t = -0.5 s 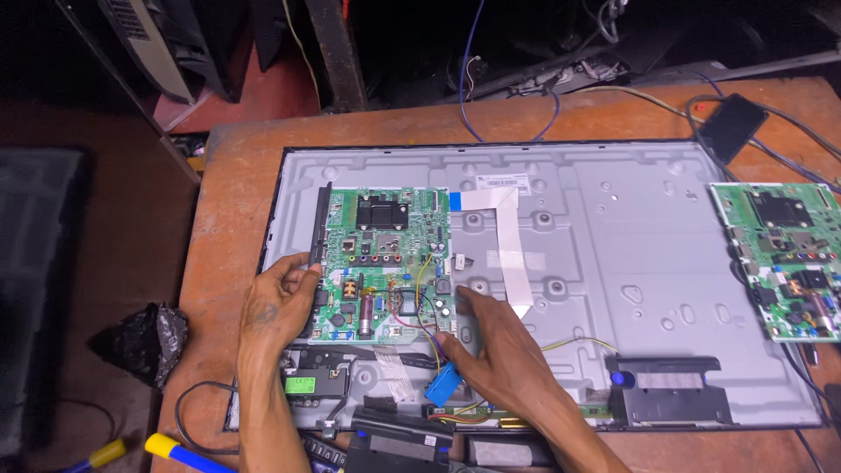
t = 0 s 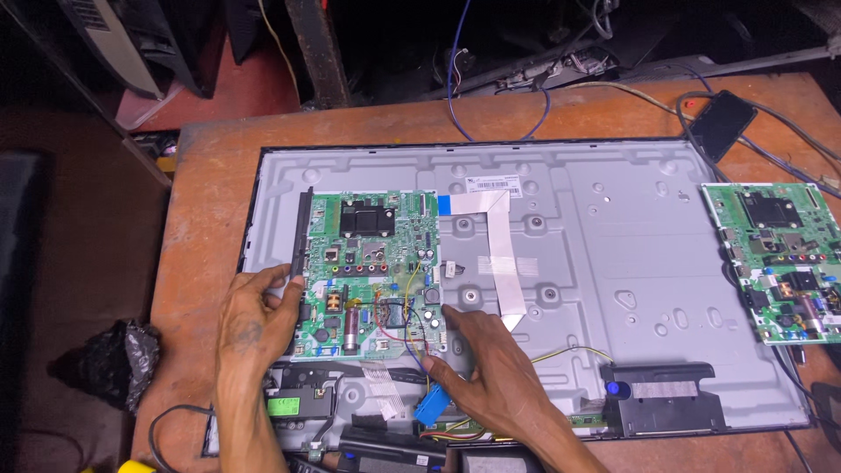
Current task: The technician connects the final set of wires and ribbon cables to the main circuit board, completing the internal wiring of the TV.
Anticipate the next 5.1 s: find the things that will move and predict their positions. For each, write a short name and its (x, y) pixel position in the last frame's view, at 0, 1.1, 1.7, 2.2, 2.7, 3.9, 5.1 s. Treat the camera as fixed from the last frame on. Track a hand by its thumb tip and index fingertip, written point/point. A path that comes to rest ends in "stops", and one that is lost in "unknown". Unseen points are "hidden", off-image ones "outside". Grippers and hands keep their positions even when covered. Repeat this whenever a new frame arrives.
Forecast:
right hand: (430, 368)/(444, 316) (453, 291)/(486, 253) (433, 305)/(458, 259) (423, 322)/(448, 269) (453, 310)/(446, 291) (436, 330)/(441, 290) (453, 340)/(437, 314)

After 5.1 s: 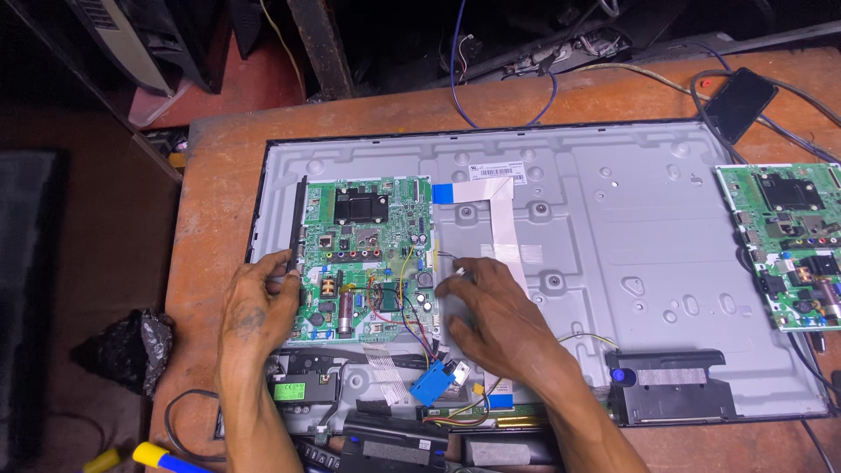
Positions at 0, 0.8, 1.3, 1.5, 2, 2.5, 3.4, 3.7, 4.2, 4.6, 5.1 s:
small blue module with wires: (432, 382) (408, 387) (400, 386) stops
left hand: (292, 281)/(290, 261) (293, 280)/(293, 257) (296, 284)/(289, 258) (299, 290)/(288, 266) (297, 289)/(298, 267) (303, 285)/(303, 260) (308, 288)/(307, 263) (306, 288)/(305, 260) (306, 288)/(304, 256) (305, 289)/(306, 256) (314, 282)/(308, 251)
right hand: (454, 328)/(439, 303) (452, 364)/(436, 367) (441, 323)/(442, 273) (437, 319)/(440, 270) (427, 325)/(441, 288) (439, 318)/(441, 277) (444, 322)/(448, 283) (440, 321)/(447, 281) (440, 321)/(448, 279) stops

